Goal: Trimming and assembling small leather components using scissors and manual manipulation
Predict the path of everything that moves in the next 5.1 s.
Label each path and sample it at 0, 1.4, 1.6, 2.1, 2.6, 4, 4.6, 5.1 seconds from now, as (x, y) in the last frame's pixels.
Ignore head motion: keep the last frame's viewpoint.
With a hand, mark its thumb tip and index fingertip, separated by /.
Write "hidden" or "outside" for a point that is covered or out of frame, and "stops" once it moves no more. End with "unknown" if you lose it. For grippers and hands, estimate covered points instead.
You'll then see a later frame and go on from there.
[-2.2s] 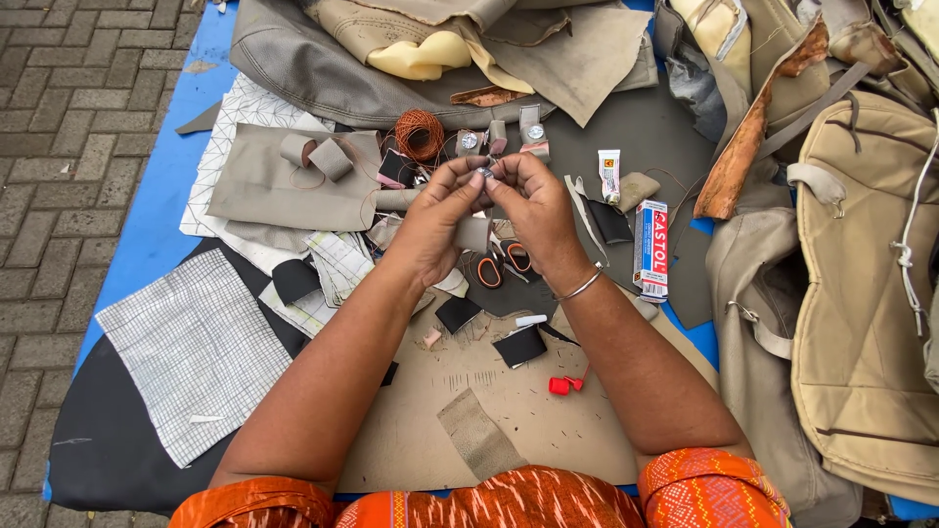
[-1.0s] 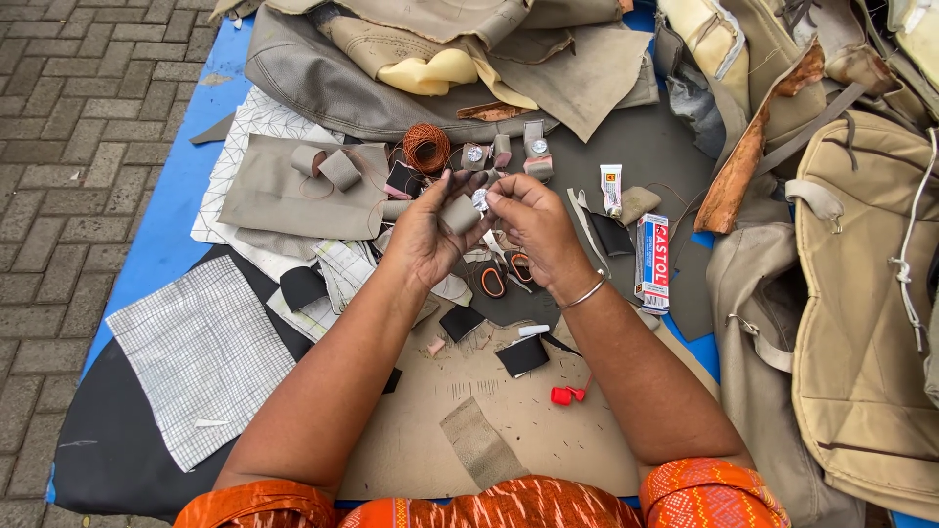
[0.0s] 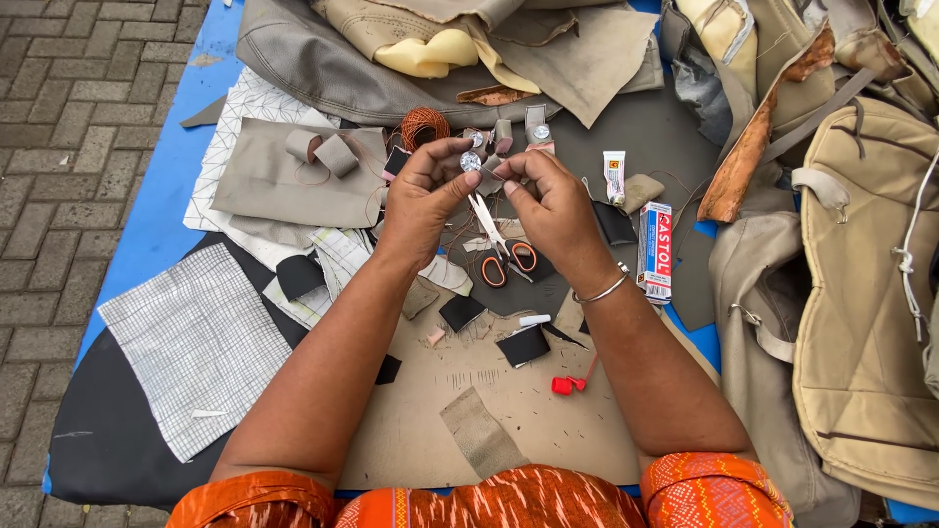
gray leather loop with pink lining: (448, 175) (449, 186) (450, 183) hidden hidden (450, 187) (451, 187) (455, 211)
left hand: (476, 172)/(464, 142) (491, 181)/(469, 152) (484, 176)/(466, 150) (461, 160)/(474, 158) (459, 159)/(478, 171) (491, 181)/(469, 152) (489, 180)/(469, 152) (474, 172)/(466, 147)

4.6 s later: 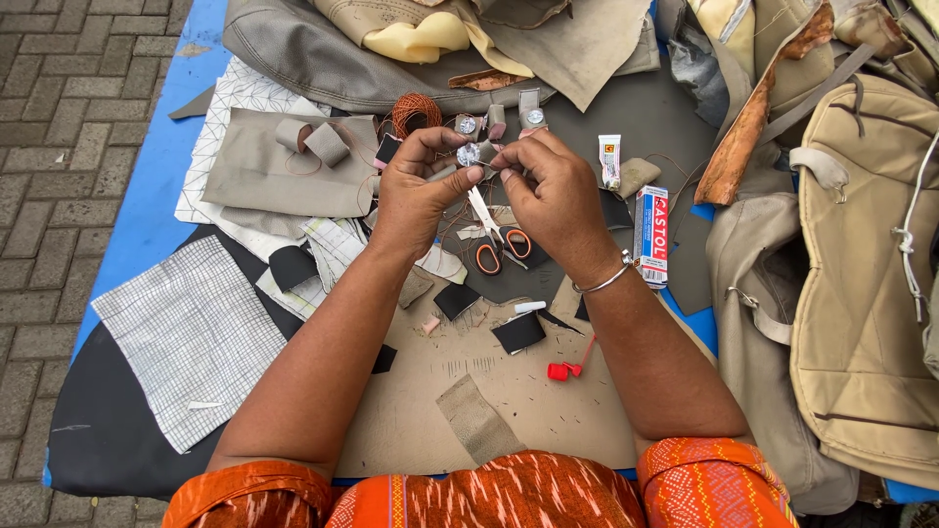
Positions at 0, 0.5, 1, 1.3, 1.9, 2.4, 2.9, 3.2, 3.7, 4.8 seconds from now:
long threaded sewing needle: (490, 166) (490, 158) (479, 164) (477, 163) (473, 161) (467, 157) stops
gray leather loop with pink lining: (442, 173) (447, 197) (449, 192) (451, 190) (454, 185) (446, 177) stops
left hand: (480, 165)/(460, 137) (465, 157)/(457, 132) (469, 154)/(457, 128) (473, 155)/(459, 133) (467, 141)/(456, 124) (450, 138)/(446, 132) (455, 139)/(449, 130) (447, 135)/(447, 128) (447, 133)/(452, 127) (439, 128)/(453, 132)
right hand: (508, 166)/(496, 163) (512, 163)/(500, 158) (495, 176)/(488, 167) (488, 176)/(482, 168) (478, 171)/(470, 164) stops

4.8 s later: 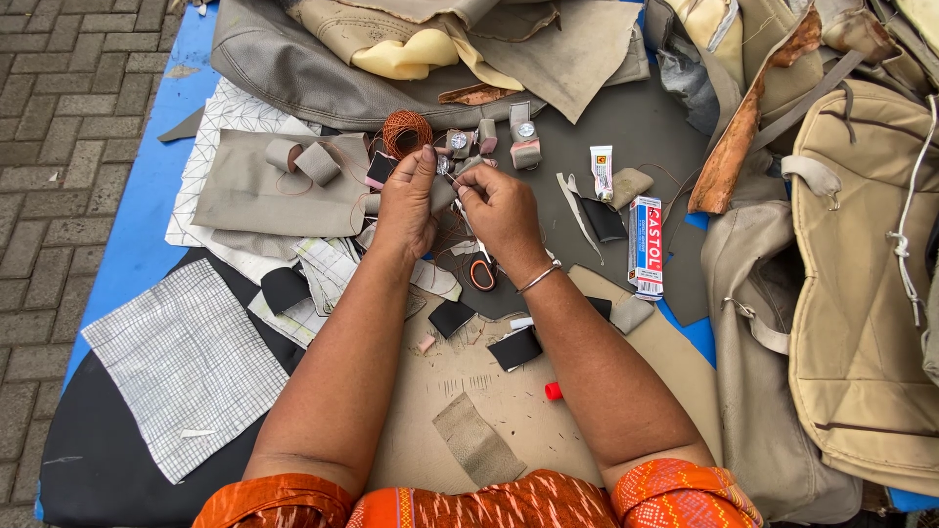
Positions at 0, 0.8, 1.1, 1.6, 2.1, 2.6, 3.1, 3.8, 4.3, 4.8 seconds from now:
shiny rhinestone button: (443, 166) (448, 158) (449, 153) (454, 158) stops
long threaded sewing needle: (453, 179) (460, 176) (457, 175) (464, 174) (464, 172) (474, 168) stops
left hand: (429, 146)/(444, 149) (446, 158)/(439, 144) (446, 157)/(446, 148) (445, 156)/(445, 145) (447, 154)/(442, 143) (462, 165)/(452, 142) (465, 167)/(447, 135) (467, 170)/(450, 146) (462, 168)/(447, 143) (460, 161)/(455, 138)
right hand: (465, 186)/(454, 184) (471, 185)/(460, 183) (471, 185)/(460, 183) (474, 182)/(464, 180) (475, 181)/(466, 179) (483, 176)/(473, 173) (488, 174)/(476, 171) stops

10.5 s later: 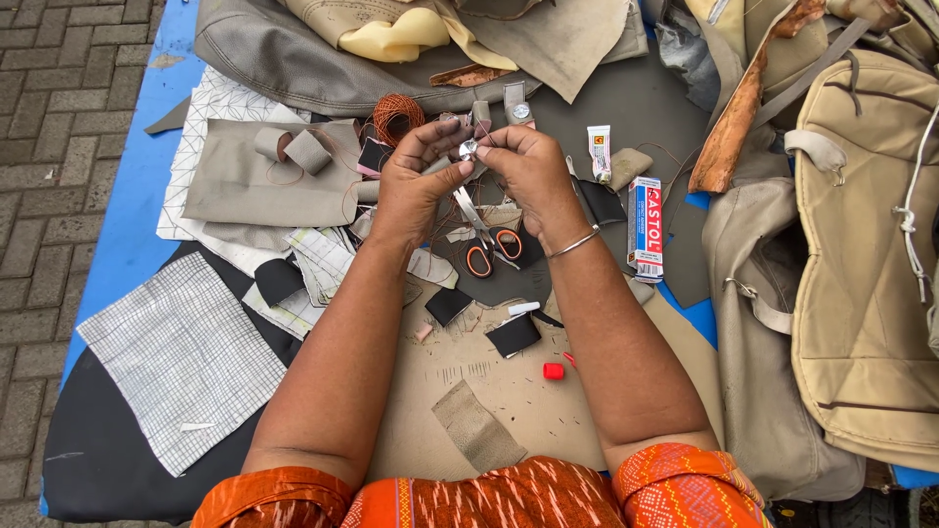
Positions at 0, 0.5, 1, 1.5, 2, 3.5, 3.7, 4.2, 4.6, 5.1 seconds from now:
shiny rhinestone button: (468, 148) (523, 114) (514, 117) (483, 132) (485, 132) (471, 129) (464, 126) (462, 126) (462, 122) (454, 120)
long threaded sewing needle: (518, 117) (543, 101) (533, 104) hidden hidden hidden (488, 129) (482, 141) stops
gray leather loop with pink lining: (436, 166) (413, 180) hidden hidden hidden hidden hidden hidden hidden hidden
left hand: (476, 162)/(455, 122) (401, 124)/(423, 120) (448, 166)/(470, 135) (497, 161)/(489, 125) (467, 172)/(471, 128) (476, 150)/(472, 112) (474, 150)/(463, 112) (475, 149)/(455, 113) (468, 140)/(456, 112) (462, 136)/(444, 105)
right hand: (479, 149)/(476, 141) (533, 119)/(533, 115) (523, 124)/(522, 120) (497, 132)/(494, 126) (499, 131)/(496, 125) (494, 133)/(479, 128) (501, 134)/(481, 119) (505, 149)/(489, 139) (507, 147)/(492, 135) (500, 150)/(488, 140)

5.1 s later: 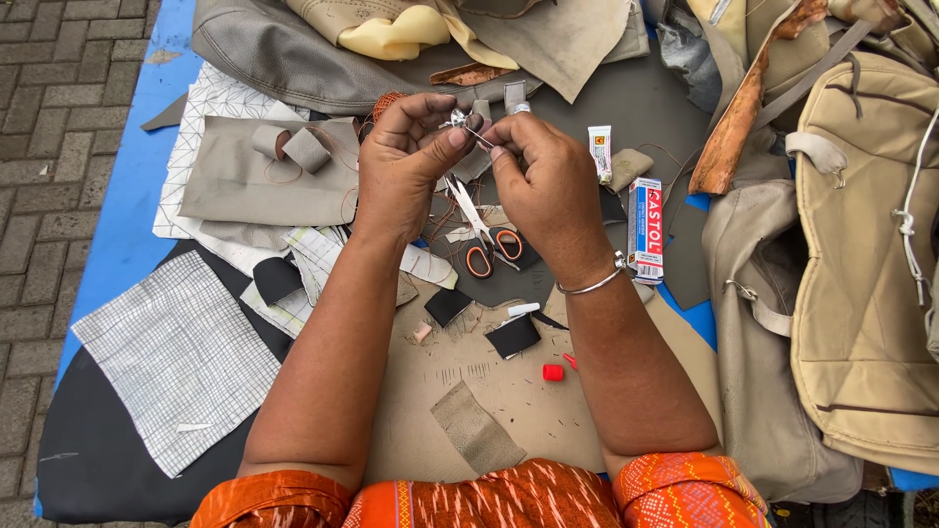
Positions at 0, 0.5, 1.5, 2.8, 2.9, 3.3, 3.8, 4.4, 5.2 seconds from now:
shiny rhinestone button: (456, 119) (470, 131) hidden (484, 169) (484, 174) (478, 173) (463, 157) hidden hidden
long threaded sewing needle: (478, 136) (503, 135) hidden (502, 129) (500, 130) (544, 96) (561, 69) (587, 56) (626, 40)
left hand: (464, 136)/(446, 104) (475, 149)/(454, 105) (486, 172)/(465, 110) (473, 165)/(479, 157) (474, 170)/(479, 159) (470, 171)/(478, 158) (458, 152)/(470, 141) (472, 188)/(476, 176) (504, 195)/(505, 187)
right hand: (502, 150)/(491, 140) (490, 147)/(498, 99) (486, 143)/(486, 141) (497, 130)/(495, 126) (496, 129)/(493, 126) (537, 104)/(535, 101) (548, 93)/(551, 93) (572, 83)/(577, 85) (602, 79)/(607, 74)

